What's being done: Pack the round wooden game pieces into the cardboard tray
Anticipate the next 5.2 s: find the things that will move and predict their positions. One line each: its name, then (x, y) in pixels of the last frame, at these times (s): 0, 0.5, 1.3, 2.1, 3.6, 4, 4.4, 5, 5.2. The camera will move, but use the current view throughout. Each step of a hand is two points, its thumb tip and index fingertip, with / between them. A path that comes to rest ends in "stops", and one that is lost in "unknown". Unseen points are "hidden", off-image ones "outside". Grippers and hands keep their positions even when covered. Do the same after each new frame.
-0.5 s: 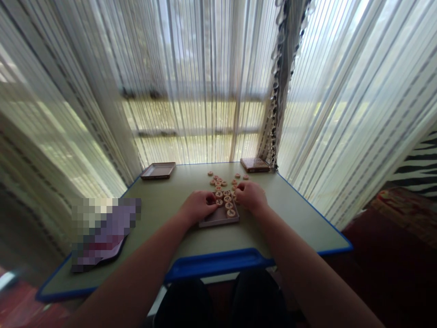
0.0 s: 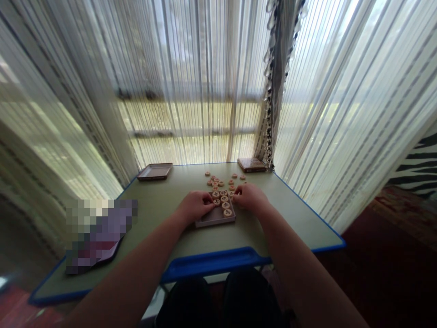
left hand: (215, 205)/(213, 205) (213, 201)/(210, 203) (194, 189)/(195, 187) (197, 189)/(196, 187) (214, 194)/(215, 187) (214, 195)/(215, 190) (212, 196)/(213, 192) (215, 200)/(215, 198) (216, 201)/(213, 201)
right hand: (233, 196)/(235, 197) (235, 199)/(236, 198) (234, 195)/(235, 192) (241, 190)/(240, 186) (218, 192)/(219, 188) (218, 195)/(217, 188) (218, 199)/(220, 195) (222, 197)/(219, 193) (233, 189)/(230, 184)

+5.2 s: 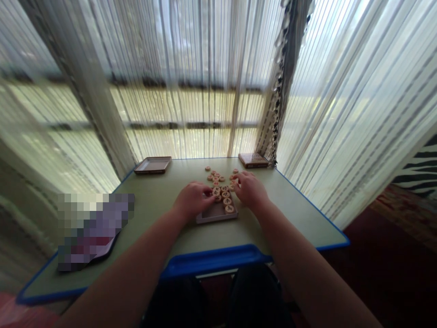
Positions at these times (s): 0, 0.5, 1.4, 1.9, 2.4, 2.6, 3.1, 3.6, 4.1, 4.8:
round wooden game piece: (232, 187) (233, 187) (218, 191) (218, 196) stops
left hand: (217, 196)/(214, 196) (219, 199)/(216, 198) (219, 199)/(217, 198) (209, 194)/(216, 192) (208, 195)/(216, 192) (209, 192)/(216, 189) (219, 191)/(222, 186) (220, 191)/(223, 186) (218, 191)/(223, 187) (213, 191)/(216, 191)
right hand: (235, 184)/(232, 180) (234, 186)/(233, 184) (222, 191)/(219, 190) (223, 191)/(219, 191) (224, 189)/(221, 189) (230, 185)/(227, 185) stops

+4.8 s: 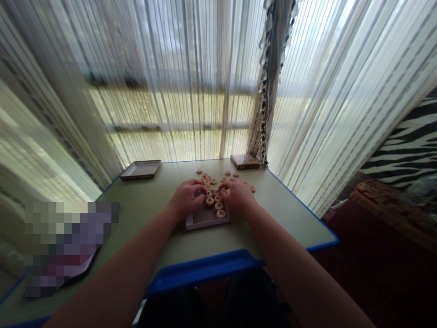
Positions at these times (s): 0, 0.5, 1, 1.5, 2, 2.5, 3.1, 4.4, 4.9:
round wooden game piece: hidden hidden hidden hidden (228, 190) (202, 202) (201, 201) (209, 211) (209, 212)
left hand: (204, 195)/(207, 195) (205, 195)/(208, 194) (204, 195)/(209, 195) (204, 195)/(207, 196) (198, 199)/(202, 200) (193, 203)/(201, 203) (203, 204)/(205, 199) (208, 214)/(203, 207) (207, 213)/(206, 210)
right hand: (222, 190)/(219, 190) (219, 198)/(215, 197) (219, 197)/(214, 196) (230, 186)/(228, 183) (229, 194)/(227, 194) (207, 213)/(206, 210) (206, 204)/(205, 200) (217, 196)/(215, 197) (209, 202)/(208, 201)

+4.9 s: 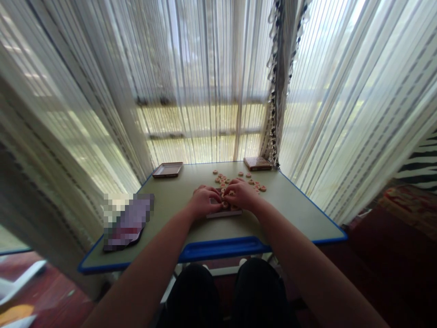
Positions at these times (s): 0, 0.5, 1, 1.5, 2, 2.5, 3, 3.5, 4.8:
round wooden game piece: hidden hidden hidden hidden hidden hidden (250, 198) (225, 195) (222, 200)
left hand: (223, 205)/(222, 203) (225, 206)/(225, 202) (225, 206)/(224, 203) (225, 206)/(224, 204) (225, 206)/(224, 205) (221, 199)/(220, 200) (220, 196)/(220, 197) (221, 200)/(223, 196) (219, 201)/(222, 202)
right hand: (225, 197)/(224, 196) (225, 196)/(225, 195) (230, 190)/(228, 188) (234, 184)/(232, 185) (249, 181)/(247, 174) (255, 189)/(252, 184) (248, 202)/(252, 198) (228, 199)/(225, 195) (225, 204)/(223, 205)

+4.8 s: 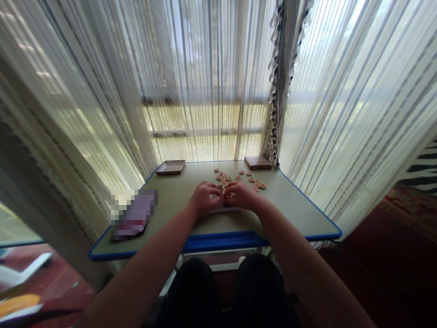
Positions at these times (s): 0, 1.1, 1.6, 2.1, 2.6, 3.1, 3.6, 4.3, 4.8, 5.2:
round wooden game piece: hidden hidden (231, 178) (225, 170) (225, 171) (223, 172) (224, 174) (215, 189) (218, 203) (220, 205)
left hand: (220, 197)/(223, 199) (212, 169)/(214, 168) (215, 175)/(217, 174) (222, 170)/(224, 170) (224, 171)/(224, 170) (222, 175)/(223, 169) (223, 177)/(224, 172) (217, 193)/(216, 190) (218, 206)/(217, 201) (219, 204)/(218, 199)
right hand: (226, 200)/(224, 201) (230, 176)/(227, 175) (231, 180)/(229, 177) (224, 173)/(224, 166) (224, 176)/(227, 172) (224, 176)/(225, 172) (223, 177)/(225, 174) (219, 193)/(218, 188) (225, 179)/(226, 182) (225, 181)/(226, 183)

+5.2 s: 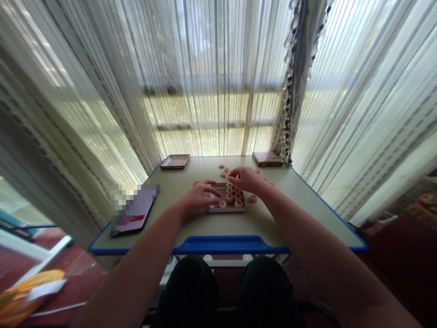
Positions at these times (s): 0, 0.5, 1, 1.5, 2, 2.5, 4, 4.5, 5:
round wooden game piece: hidden hidden hidden hidden hidden hidden (260, 172) (253, 178) (230, 174)
left hand: (221, 203)/(220, 198) (222, 205)/(222, 202) (225, 204)/(224, 201) (225, 203)/(224, 200) (226, 204)/(224, 202) (227, 206)/(222, 204) (220, 167)/(220, 168) (221, 167)/(221, 169) (230, 179)/(231, 174)
right hand: (229, 178)/(230, 180) (230, 177)/(230, 179) (234, 179)/(234, 180) (234, 178)/(236, 180) (235, 178)/(236, 180) (233, 180)/(235, 181) (258, 170)/(260, 169) (251, 178)/(252, 176) (230, 180)/(230, 176)

